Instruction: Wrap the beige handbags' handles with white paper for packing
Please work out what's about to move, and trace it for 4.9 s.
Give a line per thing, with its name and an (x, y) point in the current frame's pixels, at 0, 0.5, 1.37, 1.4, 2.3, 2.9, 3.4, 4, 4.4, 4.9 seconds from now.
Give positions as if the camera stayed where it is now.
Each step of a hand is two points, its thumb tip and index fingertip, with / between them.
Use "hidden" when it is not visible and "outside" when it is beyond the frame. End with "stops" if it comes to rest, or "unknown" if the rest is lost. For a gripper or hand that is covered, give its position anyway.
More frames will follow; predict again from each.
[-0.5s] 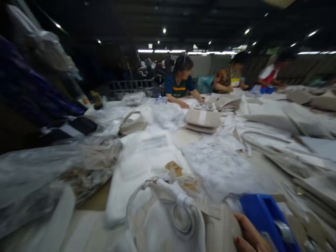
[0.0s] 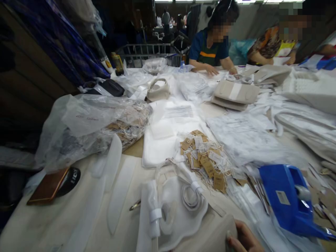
beige handbag with paper-wrapped handles: (198, 202) (172, 240) (172, 234) (172, 234) (177, 242) (178, 238) (179, 241) (178, 242) (180, 243) (177, 243)

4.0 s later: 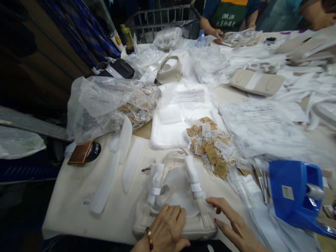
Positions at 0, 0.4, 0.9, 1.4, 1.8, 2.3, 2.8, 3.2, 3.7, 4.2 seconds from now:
beige handbag with paper-wrapped handles: (174, 207) (176, 208) (173, 207) (175, 209) (174, 210) (173, 212) (173, 207) (174, 207) (176, 200) (176, 201)
left hand: (188, 245)/(186, 215) (141, 210)/(149, 204) (142, 209)/(144, 208) outside/(148, 214) (155, 217)/(149, 211) (153, 180)/(150, 189) (148, 224)/(143, 202) (155, 202)/(151, 200) (158, 187)/(152, 191) (158, 176)/(155, 177)
right hand: (217, 218)/(208, 204) (210, 218)/(205, 203) (205, 218)/(201, 205) (203, 246)/(196, 207) (196, 207)/(198, 203) (197, 206)/(200, 207) (197, 204)/(200, 206) (197, 203)/(199, 195) (196, 193)/(199, 192) (196, 192)/(199, 191)

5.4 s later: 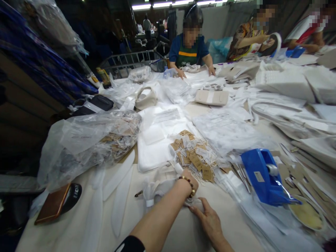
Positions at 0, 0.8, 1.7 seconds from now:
beige handbag with paper-wrapped handles: (176, 213) (173, 217) (173, 223)
left hand: (199, 189)/(196, 185) (160, 163)/(157, 168) (149, 244)/(141, 224)

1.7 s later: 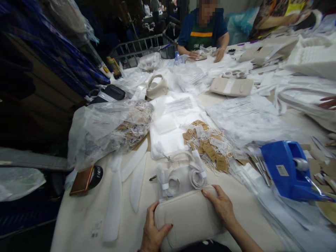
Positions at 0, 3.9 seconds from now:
beige handbag with paper-wrapped handles: (186, 206) (191, 200)
right hand: (205, 189)/(208, 189) (219, 217)/(220, 209)

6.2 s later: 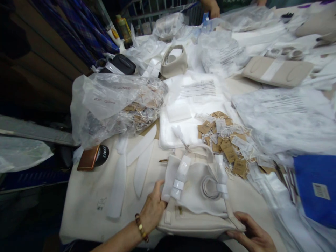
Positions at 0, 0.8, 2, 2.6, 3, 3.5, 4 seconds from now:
left hand: (166, 201)/(168, 184) (172, 200)/(169, 204) (172, 190)/(166, 193) (174, 172)/(169, 164) (186, 185)/(188, 181) (186, 177)/(183, 178) (196, 180)/(202, 173)
right hand: (230, 232)/(229, 222) (225, 208)/(225, 205) (192, 204)/(191, 190) stops

